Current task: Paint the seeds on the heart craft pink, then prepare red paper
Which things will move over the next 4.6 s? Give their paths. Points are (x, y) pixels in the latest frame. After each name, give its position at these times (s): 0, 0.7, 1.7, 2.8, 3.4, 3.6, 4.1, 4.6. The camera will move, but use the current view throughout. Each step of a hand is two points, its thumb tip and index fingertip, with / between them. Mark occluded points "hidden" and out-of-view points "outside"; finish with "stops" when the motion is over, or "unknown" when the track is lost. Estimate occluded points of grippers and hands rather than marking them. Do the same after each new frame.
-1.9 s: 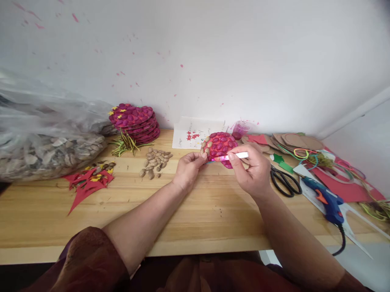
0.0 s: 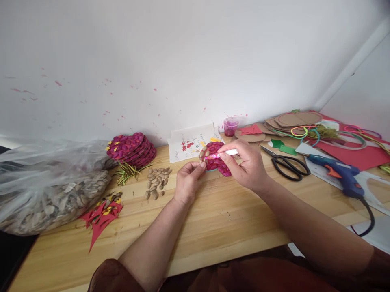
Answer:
pink seed-covered heart craft: (217, 155) (216, 154) (217, 152) (211, 151) (210, 151) (209, 151) (209, 151) (214, 154)
white-handled paintbrush: (221, 155) (222, 154) (220, 155) (245, 115) (233, 120) (231, 120) (238, 112) (225, 142)
left hand: (208, 163)/(202, 169) (207, 163)/(203, 168) (207, 163)/(203, 168) (202, 160)/(198, 165) stops
right hand: (222, 153)/(221, 154) (224, 152)/(223, 154) (221, 156)/(219, 157) (243, 112)/(243, 114) (230, 119)/(233, 122) (229, 119)/(232, 121) (239, 109)/(239, 111) (224, 137)/(225, 139)

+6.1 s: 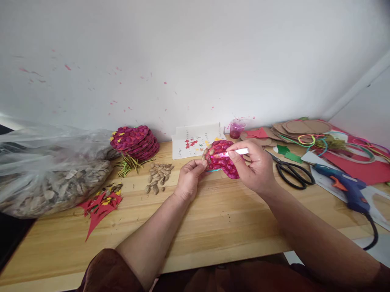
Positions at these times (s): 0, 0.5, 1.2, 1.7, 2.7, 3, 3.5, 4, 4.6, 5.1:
right hand: (231, 153)/(230, 152) (233, 152)/(231, 152) (233, 152)/(231, 152) (231, 153)/(229, 154) (229, 156)/(227, 157) stops

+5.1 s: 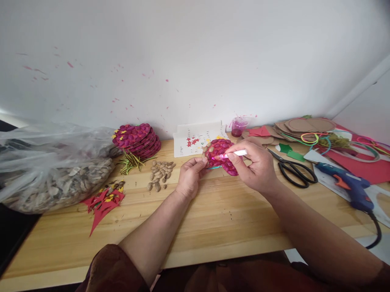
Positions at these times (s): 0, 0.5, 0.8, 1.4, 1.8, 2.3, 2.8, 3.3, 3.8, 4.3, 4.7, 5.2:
right hand: (230, 154)/(228, 156) (228, 156)/(227, 157) (229, 155)/(227, 156) (229, 156)/(226, 156) (228, 156)/(226, 157) (227, 158)/(225, 160) (225, 161)/(224, 162) (226, 158)/(224, 159) (227, 159)/(226, 160) (230, 156)/(228, 157) stops

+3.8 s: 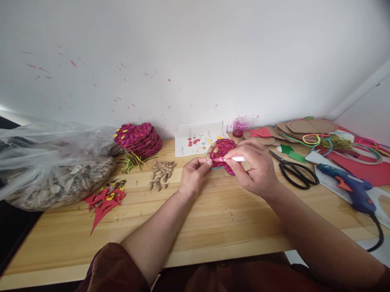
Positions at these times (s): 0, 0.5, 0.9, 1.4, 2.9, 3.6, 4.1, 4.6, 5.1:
white-handled paintbrush: (229, 159) (230, 157) (231, 155) (233, 154) (231, 162) (235, 156) (238, 151) (240, 148) (232, 155)
right hand: (228, 159)/(227, 160) (232, 156)/(230, 157) (232, 155)/(229, 156) (233, 154)/(229, 155) (229, 160)/(228, 160) (232, 156)/(232, 156) (237, 152)/(236, 150) (239, 149)/(237, 148) (232, 156)/(230, 157)

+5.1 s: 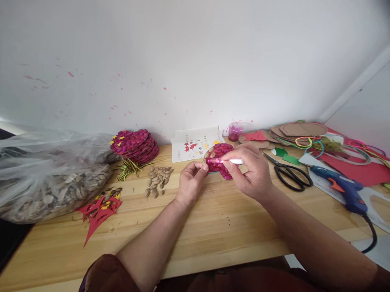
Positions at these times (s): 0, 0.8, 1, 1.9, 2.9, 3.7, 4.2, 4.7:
white-handled paintbrush: (227, 161) (232, 158) (232, 155) (233, 155) (230, 156) (261, 112) (238, 124) (238, 123)
right hand: (227, 161)/(225, 162) (231, 157)/(228, 158) (231, 157)/(228, 157) (231, 156)/(228, 156) (231, 155)/(229, 155) (260, 109)/(260, 111) (234, 124)/(237, 127) (236, 121)/(238, 124)

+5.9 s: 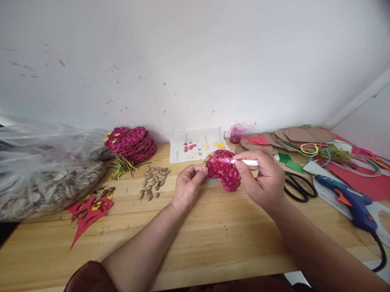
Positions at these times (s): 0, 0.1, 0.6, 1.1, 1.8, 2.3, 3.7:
white-handled paintbrush: (239, 161) (238, 162) (238, 160) (234, 165) (234, 164) (234, 164) (228, 168)
right hand: (238, 162)/(235, 160) (237, 162)/(235, 160) (238, 161)/(236, 159) (234, 164)/(231, 164) (234, 165)/(231, 164) (234, 165)/(231, 164) (227, 169)/(225, 169)

